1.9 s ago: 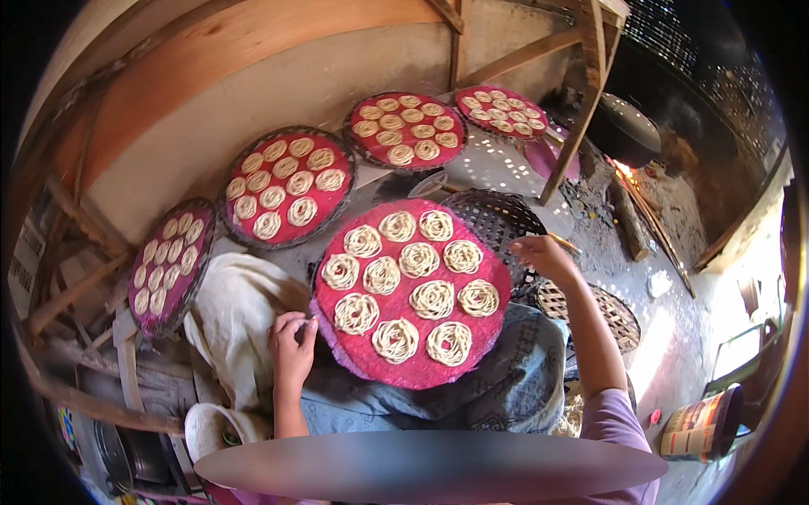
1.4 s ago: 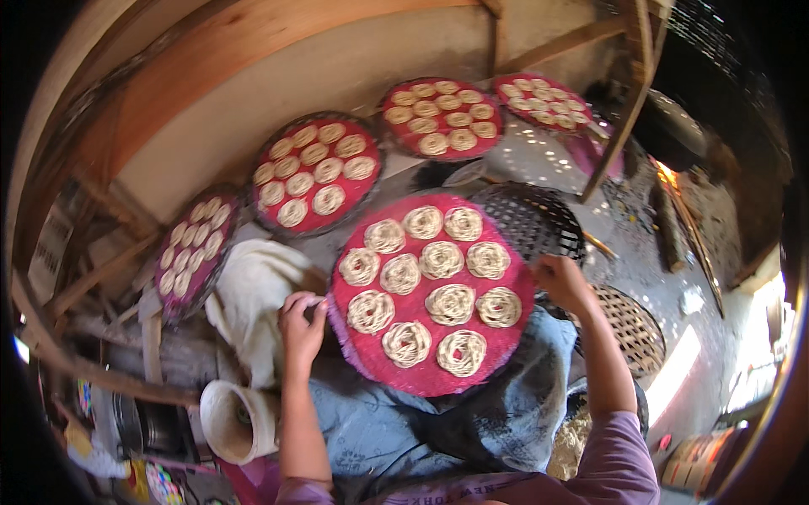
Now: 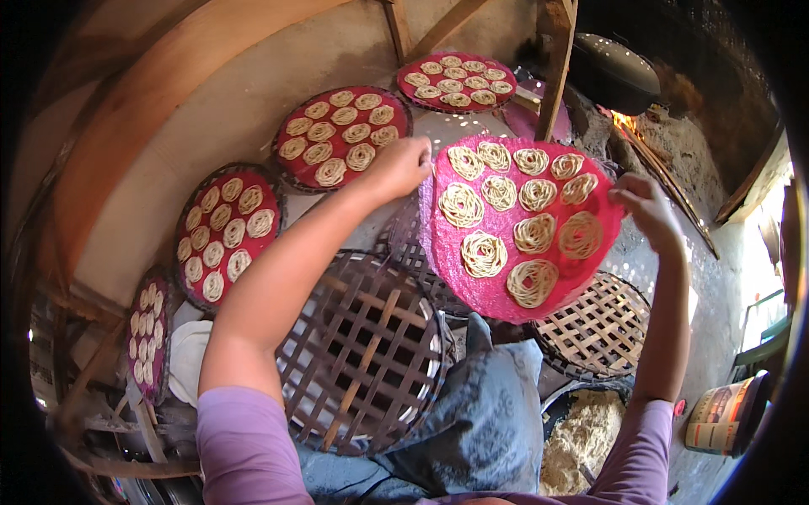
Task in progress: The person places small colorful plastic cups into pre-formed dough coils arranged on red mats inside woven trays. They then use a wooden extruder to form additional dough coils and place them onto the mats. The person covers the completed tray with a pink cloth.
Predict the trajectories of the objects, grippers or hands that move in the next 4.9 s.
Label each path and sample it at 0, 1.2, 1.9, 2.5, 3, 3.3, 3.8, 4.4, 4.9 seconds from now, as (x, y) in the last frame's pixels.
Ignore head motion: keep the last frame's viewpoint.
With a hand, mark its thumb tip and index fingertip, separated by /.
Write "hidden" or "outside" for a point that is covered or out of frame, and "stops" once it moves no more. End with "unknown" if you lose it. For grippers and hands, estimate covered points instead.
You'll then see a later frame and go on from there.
pink mat with dough coils: (521, 225) (464, 249) (459, 255) (459, 255) hidden hidden hidden hidden hidden
light bamboo lattice tray: (597, 326) (597, 326) (593, 320) (502, 218) (465, 246) stops
left hand: (429, 164)/(422, 161) (424, 212)/(423, 212) (337, 338)/(339, 306) (334, 371)/(324, 341) (337, 374)/(326, 339) (336, 375)/(324, 340) stops
right hand: (611, 194)/(609, 196) (510, 263)/(512, 264) (603, 322)/(611, 321) (506, 234)/(516, 208) (472, 258)/(478, 246) (474, 254)/(478, 246) (472, 258)/(478, 245) stops

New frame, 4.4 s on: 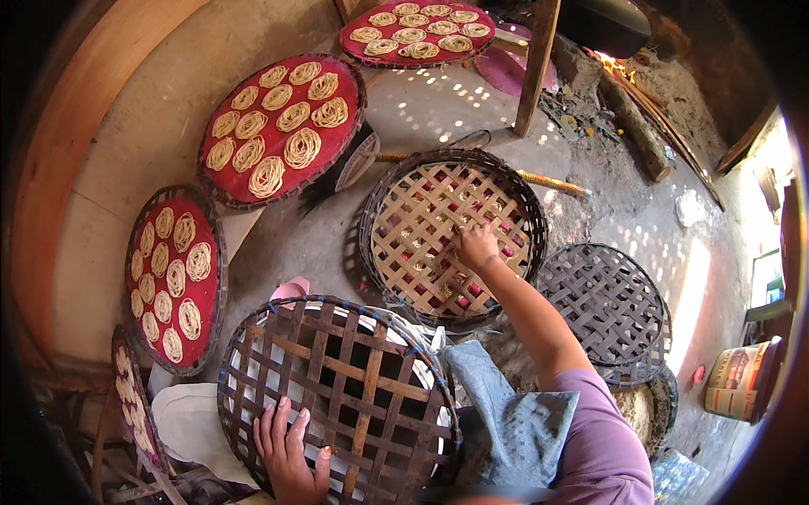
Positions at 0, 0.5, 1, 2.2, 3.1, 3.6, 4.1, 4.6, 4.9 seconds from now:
small green plastic cup: hidden hidden hidden hidden hidden outside outside (418, 163) (384, 235)
left hand: (324, 446)/(300, 412) (325, 449)/(302, 414) (337, 439)/(311, 406) (320, 430)/(297, 401) (279, 493)/(272, 493) outside (272, 502)/(217, 488) (330, 430)/(296, 386) (335, 430)/(308, 389)
right hand: (464, 245)/(468, 236) (464, 246)/(467, 233) (421, 179)/(427, 173) (680, 328)/(671, 311) outside/(360, 503) outside outside (422, 155)/(413, 143) (483, 330)/(470, 328)

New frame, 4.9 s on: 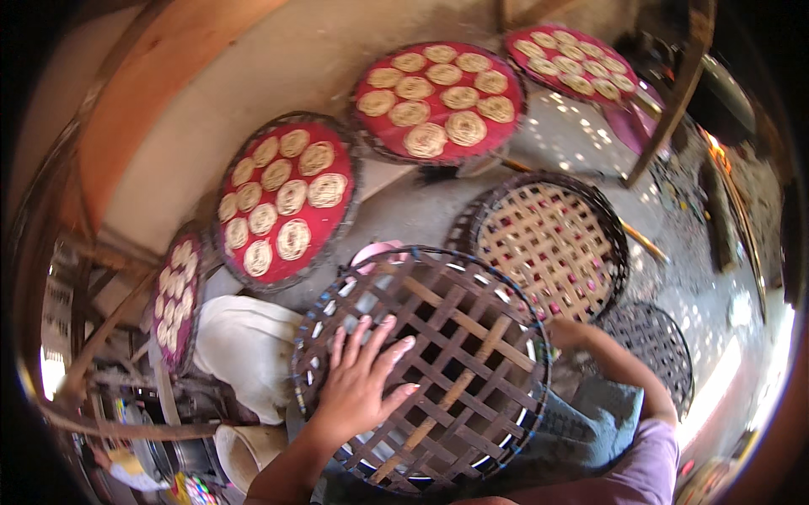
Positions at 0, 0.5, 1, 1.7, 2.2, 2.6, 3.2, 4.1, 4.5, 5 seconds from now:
pink-edged red mat with dough coils: (573, 64) (573, 64) (573, 64) (573, 64) (588, 68) (580, 103) (397, 366) (412, 357) (400, 379) (624, 201)
dark woven bamboo tray: hidden hidden hidden (566, 95) (579, 98) (575, 167) (444, 438) hidden hidden (407, 369)
small green plastic cup: (533, 228) (446, 320) (374, 397) (369, 404) (369, 406) (365, 400) (270, 426) (245, 414) (230, 406) (498, 154)
left hand: (413, 387)/(405, 341) (411, 400)/(355, 338) (403, 409)/(392, 381) (393, 411)/(386, 388) (392, 410)/(382, 388) (390, 408)/(386, 385) (260, 416)/(266, 406) (300, 401)/(300, 404) (257, 403)/(253, 403) (511, 165)/(502, 157)
right hand: (548, 346)/(535, 341) (460, 317)/(443, 296) (522, 143)/(516, 154) (600, 102)/(594, 99) (607, 102)/(606, 98) (656, 173)/(646, 169) (562, 405)/(542, 369) (500, 252)/(507, 245) (507, 253)/(509, 240) (706, 192)/(704, 189)

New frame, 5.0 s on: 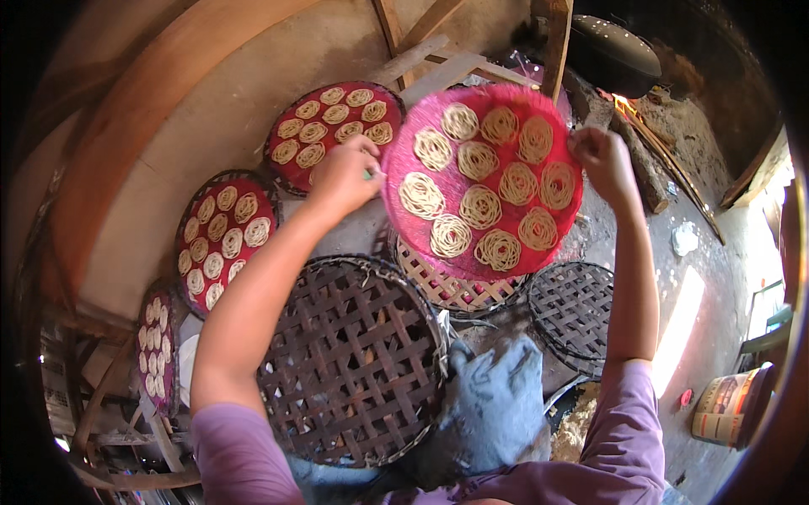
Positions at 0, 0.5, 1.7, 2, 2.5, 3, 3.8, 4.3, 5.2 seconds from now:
pink-edged red mat with dough coils: (483, 179) (463, 238) (453, 237) stops
small green plastic cup: (369, 174) hidden (468, 183) (468, 183) (472, 183) (405, 229) (484, 298) hidden hidden
left hand: (381, 179)/(373, 175) (409, 210)/(410, 202) (338, 364)/(308, 331) (339, 366)/(309, 335) (338, 364)/(311, 333) (339, 362)/(310, 331) (341, 354)/(319, 318) (239, 393)/(213, 374) (238, 480)/(237, 480)
right hand: (572, 145)/(572, 142) (514, 230)/(519, 229) (481, 184)/(481, 182) (482, 183)/(483, 180) (479, 185)/(485, 183) (412, 223)/(414, 222) (492, 289)/(495, 286) (505, 217)/(500, 210) (247, 397)/(240, 390)

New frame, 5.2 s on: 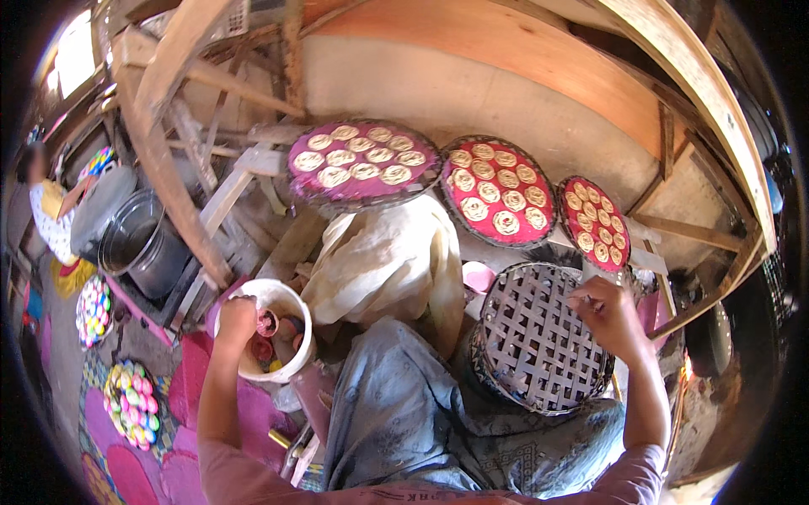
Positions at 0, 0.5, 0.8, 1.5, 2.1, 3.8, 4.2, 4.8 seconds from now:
woven tray with red mat and dough coils: (594, 223) (594, 223) (594, 223) (594, 223) (604, 238) (599, 348) stops
small reddish-brown plastic cup: (264, 323) (584, 302) (623, 351) hidden hidden hidden hidden hidden
left hand: (257, 311)/(252, 309) (543, 322)/(551, 283) (519, 352)/(531, 322) (514, 354)/(530, 323) (518, 359)/(523, 326) (521, 350)/(516, 319) (522, 351)/(518, 319) (517, 348)/(525, 317)
right hand: (576, 305)/(575, 297) (592, 295)/(585, 284) (631, 350)/(628, 350) (610, 327)/(609, 331) (613, 272)/(609, 265) (571, 396)/(569, 389) (572, 387)/(570, 381) (574, 393)/(563, 392)

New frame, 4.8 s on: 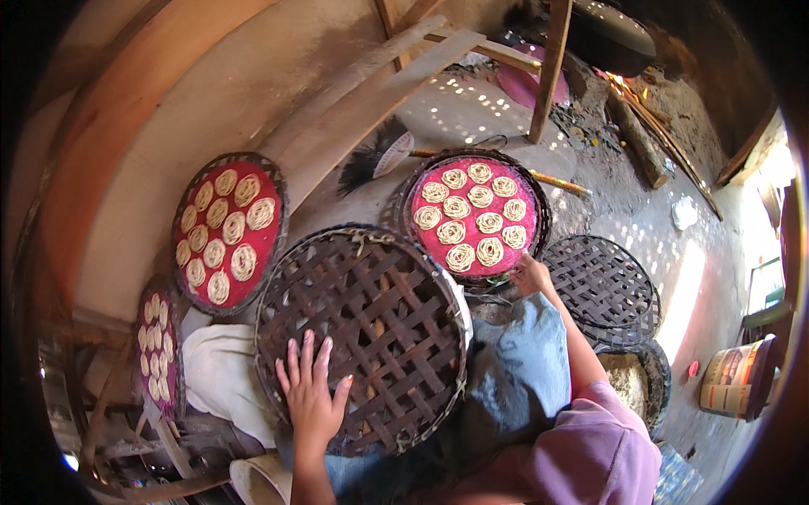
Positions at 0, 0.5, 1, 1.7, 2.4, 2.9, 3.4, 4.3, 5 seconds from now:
small dark blue plastic cup: hidden hidden hidden hidden (247, 458) (286, 388) (309, 212) hidden (501, 164)
small translucent plastic cup: hidden hidden hidden hidden (338, 386) hidden hidden hidden (405, 208)
left hand: (350, 379)/(325, 343) (284, 415)/(254, 392) (258, 480)/(252, 477) (285, 461)/(277, 458) (272, 478)/(229, 480) (317, 398)/(273, 406) (349, 394)/(312, 357) (349, 408)/(328, 373) (348, 411)/(330, 374)
right hand: (523, 249)/(514, 255) (536, 190)/(523, 162) (395, 226)/(377, 182) (265, 374)/(272, 321) (253, 453)/(248, 444) (292, 379)/(274, 365) (318, 216)/(303, 215) (414, 196)/(412, 192) (511, 163)/(513, 159)

